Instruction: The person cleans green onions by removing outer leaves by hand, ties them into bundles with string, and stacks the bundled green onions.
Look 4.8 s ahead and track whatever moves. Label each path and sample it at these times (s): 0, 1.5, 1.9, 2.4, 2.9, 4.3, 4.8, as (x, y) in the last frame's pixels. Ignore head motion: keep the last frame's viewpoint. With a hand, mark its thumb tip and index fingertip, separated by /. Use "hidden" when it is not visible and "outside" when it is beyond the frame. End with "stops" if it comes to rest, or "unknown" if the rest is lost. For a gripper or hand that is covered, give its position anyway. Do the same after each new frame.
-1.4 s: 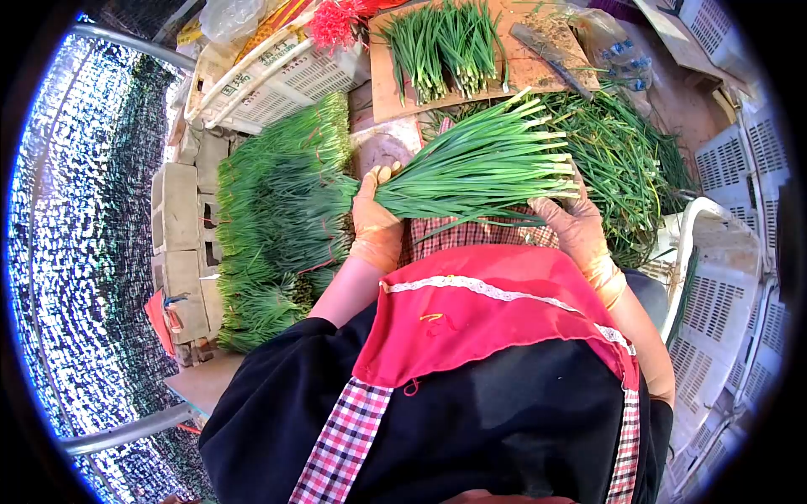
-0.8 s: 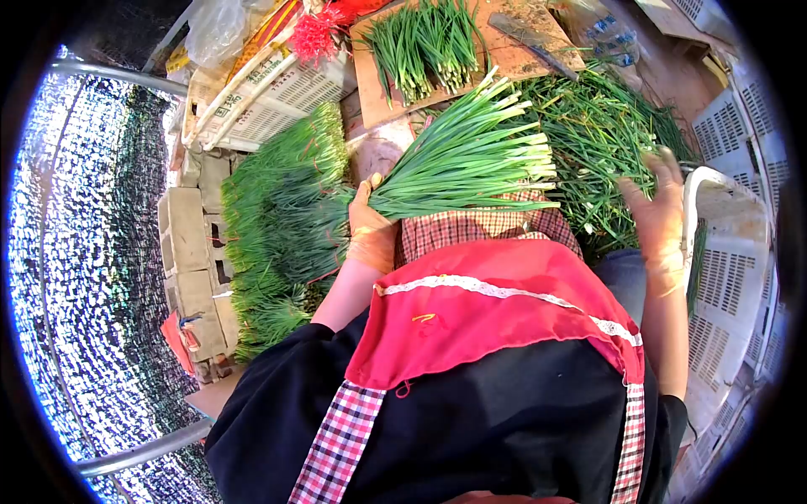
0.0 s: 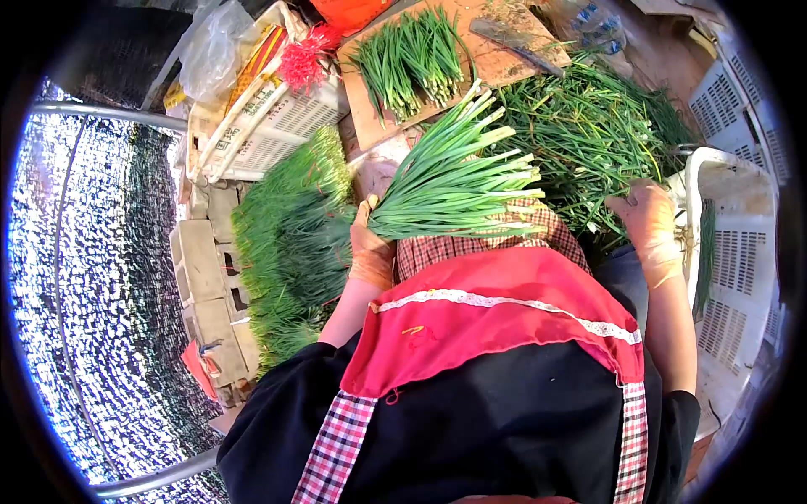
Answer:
bunch of green onions: (448, 180) (368, 71) (613, 14) (557, 67) (478, 25) (613, 6) (621, 35)
left hand: (363, 201)/(371, 201) (370, 3)/(407, 6) unknown
right hand: (614, 202)/(622, 192) (652, 138)/(667, 96) (574, 36)/outside (520, 17)/(517, 22) (492, 133)/(499, 93) (526, 139)/(528, 99) (556, 107)/(551, 81)

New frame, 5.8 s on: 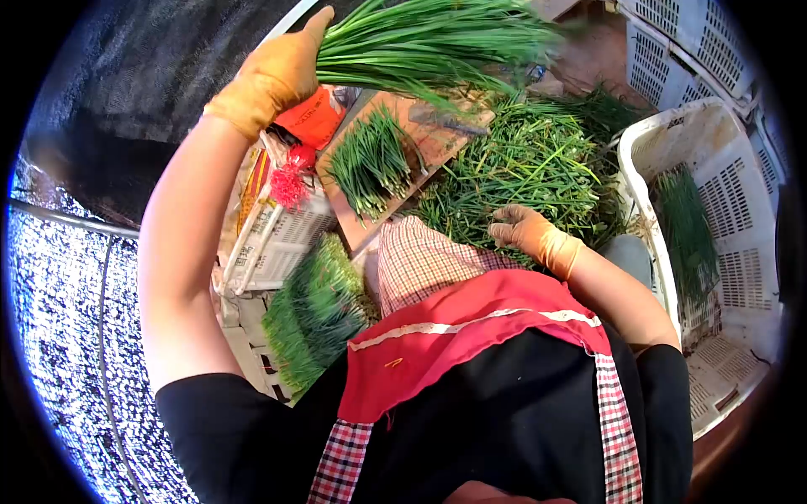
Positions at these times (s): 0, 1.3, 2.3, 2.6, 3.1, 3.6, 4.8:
bunch of green onions: (416, 44) (442, 193) (456, 208) (443, 206) (409, 194) (381, 183) (338, 156)
left hand: (310, 54)/outside (408, 284)/(406, 255) (397, 292)/(399, 273) (398, 295)/(399, 284) (390, 296)/(390, 265) (375, 287)/(378, 280) (355, 176)/(359, 178)
right hand: (489, 230)/(496, 218) (433, 265)/(417, 234) (552, 53)/(548, 47) (560, 133)/(569, 129) (534, 127)/(524, 103) (550, 154)/(524, 125) (437, 141)/(448, 147)

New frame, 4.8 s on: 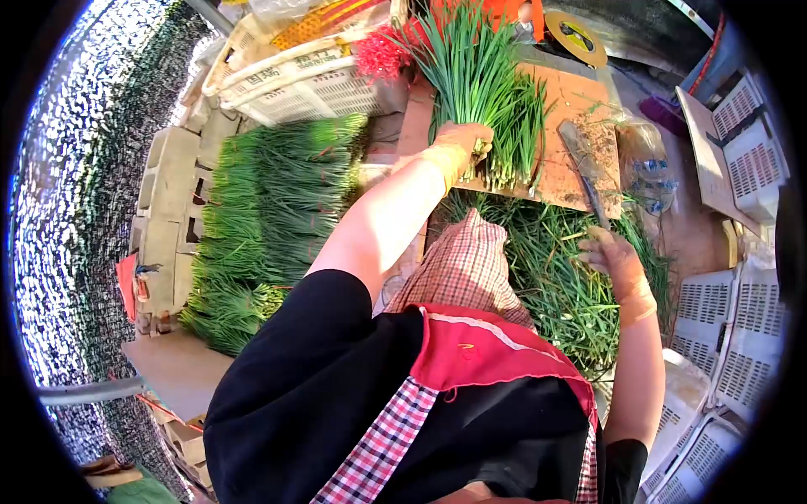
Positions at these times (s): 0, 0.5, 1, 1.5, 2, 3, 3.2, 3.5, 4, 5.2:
bunch of green onions: (469, 82) (472, 118) (482, 124) (477, 126) (477, 126) (487, 119) (488, 115) (482, 111) (483, 121) (501, 115)
red string: hidden hidden hidden hidden hidden (427, 142) (428, 142) (432, 144) (460, 135) hidden
left hand: (484, 136)/(485, 141) (501, 152)/(495, 156) (501, 143)/(486, 157) (428, 137)/(422, 139) (413, 151)/(412, 145) (478, 130)/(447, 133) (491, 143)/(452, 129) (482, 150)/(457, 130) (427, 140)/(430, 135) (472, 125)/(466, 121)
right hand: (602, 230)/(592, 229) (556, 163)/(554, 158) (540, 173)/(548, 178) (554, 193)/(560, 191) (546, 161)/(549, 155) (523, 135)/(524, 132) (500, 128)/(498, 123) (471, 135)/(457, 127) (471, 138)/(456, 127) (486, 135)/(482, 130)

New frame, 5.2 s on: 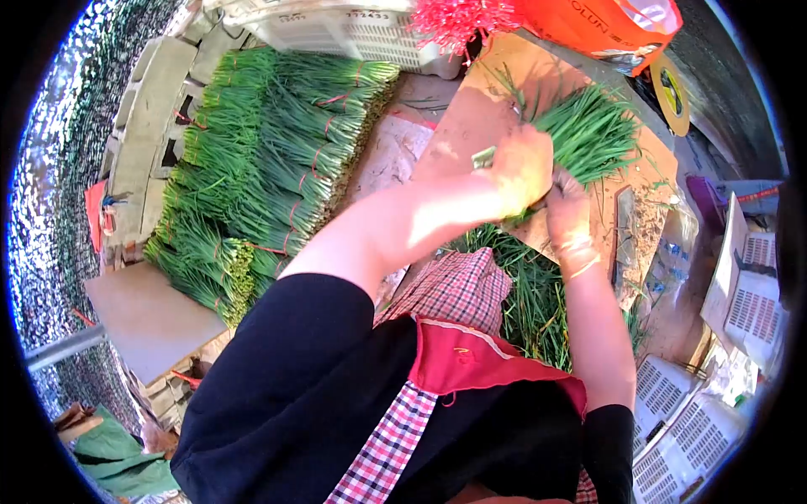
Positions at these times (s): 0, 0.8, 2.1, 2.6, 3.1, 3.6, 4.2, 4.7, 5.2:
bunch of green onions: (567, 151) (573, 165) (568, 163) (566, 163) (567, 159) (563, 159) (555, 161) (663, 135) (671, 206)
red string: hidden hidden (562, 170) (561, 174) (561, 197) (561, 222) (577, 166) (591, 175) (606, 186)
left hand: (538, 163)/(531, 152) (549, 178)/(546, 176) (554, 174)/(547, 172) (543, 180)/(550, 180) (559, 198)/(540, 135) (535, 211)/(517, 143) (563, 157)/(544, 179) (617, 194)/(628, 122) (636, 236)/(656, 145)
right hand: (547, 181)/(544, 169) (564, 207)/(565, 202) (557, 187)/(560, 186) (556, 179)/(558, 172) (576, 175)/(574, 170) (585, 248)/(585, 254) (565, 180)/(550, 172) (590, 212)/(631, 172) (607, 222)/(600, 189)

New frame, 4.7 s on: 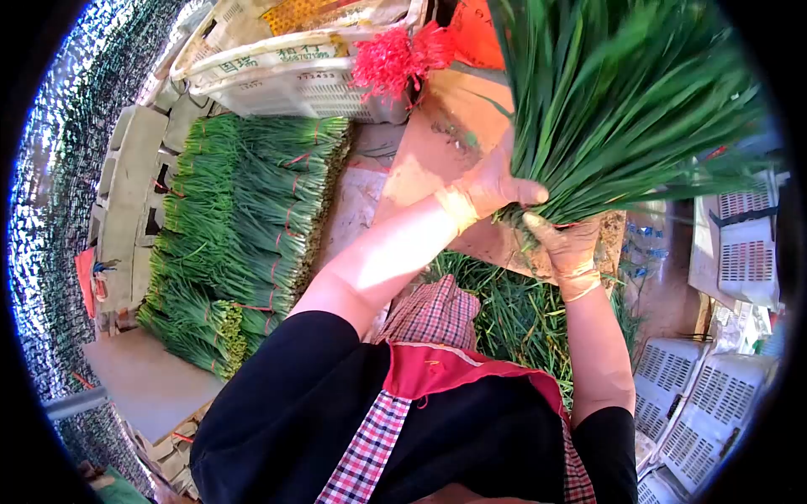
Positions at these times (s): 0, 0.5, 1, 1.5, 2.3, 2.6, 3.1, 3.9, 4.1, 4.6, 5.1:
bunch of green onions: (593, 126) (620, 189) (468, 180) (484, 196) (484, 208) (489, 209) (486, 199) (482, 220) (479, 219) (490, 220) (585, 248)
red string: (536, 184) (552, 190) (569, 197) (530, 205) (526, 221) (528, 224) (546, 221) (544, 259) (539, 262) (493, 276) (498, 306)
left hand: (540, 193)/(549, 125) (569, 225)/(575, 137) (471, 205)/(467, 176) (500, 218)/(514, 155) (499, 239)/(527, 170) (516, 234)/(547, 172) (522, 212)/(550, 175) (530, 226)/(549, 199) (529, 226)/(548, 199) (539, 252)/(554, 186) (577, 305)/(627, 184)
right hand: (529, 217)/(561, 169) (548, 222)/(539, 194) (492, 208)/(506, 152) (568, 225)/(579, 169) (543, 247)/(564, 219) (525, 243)/(518, 242) (554, 212)/(546, 227) (548, 256)/(540, 265) (529, 270)/(529, 277) (586, 288)/(588, 291) (573, 340)/(580, 327)

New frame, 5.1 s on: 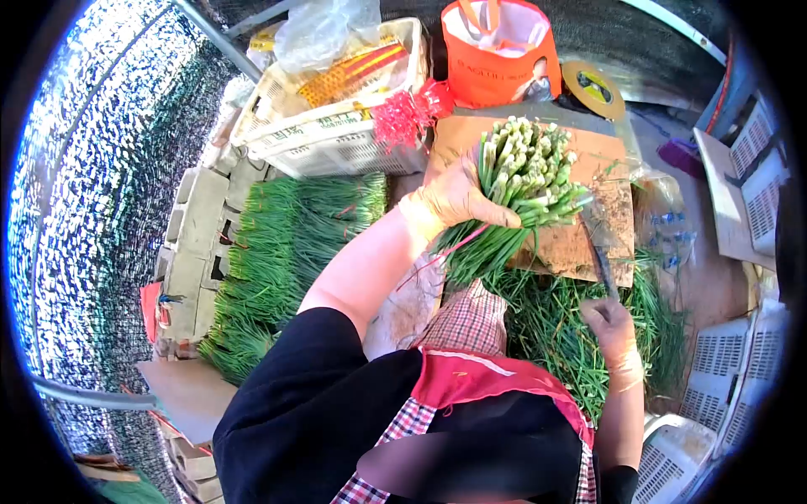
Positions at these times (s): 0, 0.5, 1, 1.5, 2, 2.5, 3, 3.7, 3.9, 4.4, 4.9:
bunch of green onions: (514, 189) (545, 258) (543, 293) (560, 280) (558, 296) (565, 265) (566, 255) (562, 281) (558, 291) (555, 279) (604, 394)
red string: (462, 242) (486, 194) (484, 219) (439, 220) (440, 238) (438, 217) (432, 219) (454, 242) (462, 253) (472, 228) (517, 336)
left hand: (520, 230)/(538, 138) (469, 146)/(489, 132) (458, 177)/(496, 160) (419, 192)/(474, 182) (422, 217)/(486, 208) (418, 197)/(464, 186) (417, 196)/(468, 183) (419, 212)/(469, 199) (430, 221)/(490, 209) (433, 202)/(484, 191) (537, 428)/(600, 458)
right hand: (583, 309)/(590, 299) (634, 377)/(640, 369) (610, 412)/(614, 399) (655, 425)/(667, 413) (604, 422)/(611, 415) (567, 428)/(588, 419) (611, 423)/(614, 413) (596, 439)/(610, 424) (584, 388)/(603, 381) (609, 438)/(599, 438) (623, 392)/(606, 351)

